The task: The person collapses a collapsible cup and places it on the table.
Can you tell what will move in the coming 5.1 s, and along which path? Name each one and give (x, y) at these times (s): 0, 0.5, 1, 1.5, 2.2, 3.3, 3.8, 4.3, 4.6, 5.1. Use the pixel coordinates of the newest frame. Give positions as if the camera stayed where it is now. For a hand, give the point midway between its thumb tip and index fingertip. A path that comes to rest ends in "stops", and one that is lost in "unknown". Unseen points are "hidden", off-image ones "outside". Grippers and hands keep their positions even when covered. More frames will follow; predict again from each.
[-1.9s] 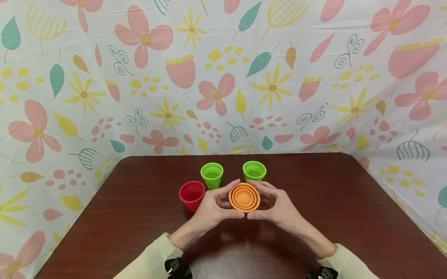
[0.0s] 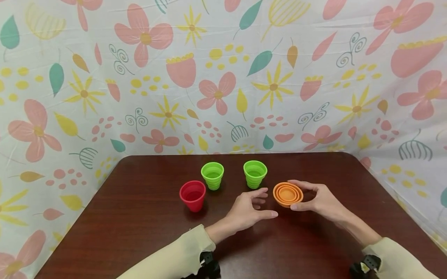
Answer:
left hand: (280, 200) (290, 202) (291, 201) (292, 201) (286, 203) (256, 207) (243, 208) (210, 199) (196, 194) (193, 192)
right hand: (296, 193) (301, 196) (301, 197) (301, 197) (295, 192) (266, 209) (253, 209) (231, 203) (220, 200) (211, 195)

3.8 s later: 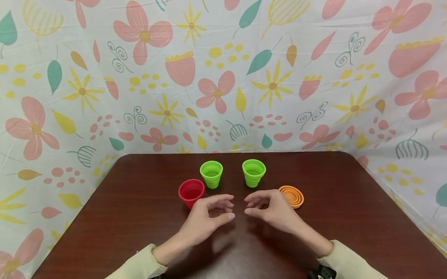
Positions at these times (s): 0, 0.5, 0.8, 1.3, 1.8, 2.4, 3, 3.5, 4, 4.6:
red collapsible cup: (191, 193) (191, 193) (191, 193) (192, 194) (197, 196) (203, 198) (204, 198) (209, 199) (218, 200) (228, 203)
left hand: (242, 207) (209, 198) (195, 193) (192, 191) (200, 192) (205, 195) (206, 195) (210, 195) (221, 195) (229, 197)
right hand: (252, 207) (230, 202) (220, 199) (210, 193) (212, 193) (216, 194) (216, 194) (220, 195) (231, 196) (241, 198)

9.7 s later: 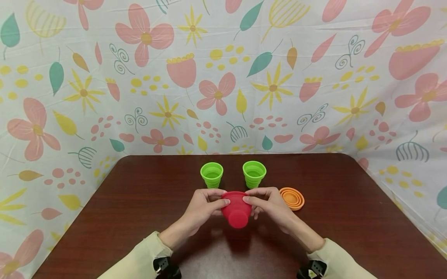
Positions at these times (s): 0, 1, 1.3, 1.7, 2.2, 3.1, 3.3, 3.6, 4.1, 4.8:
red collapsible cup: (236, 208) (236, 204) (236, 204) (235, 203) (236, 202) stops

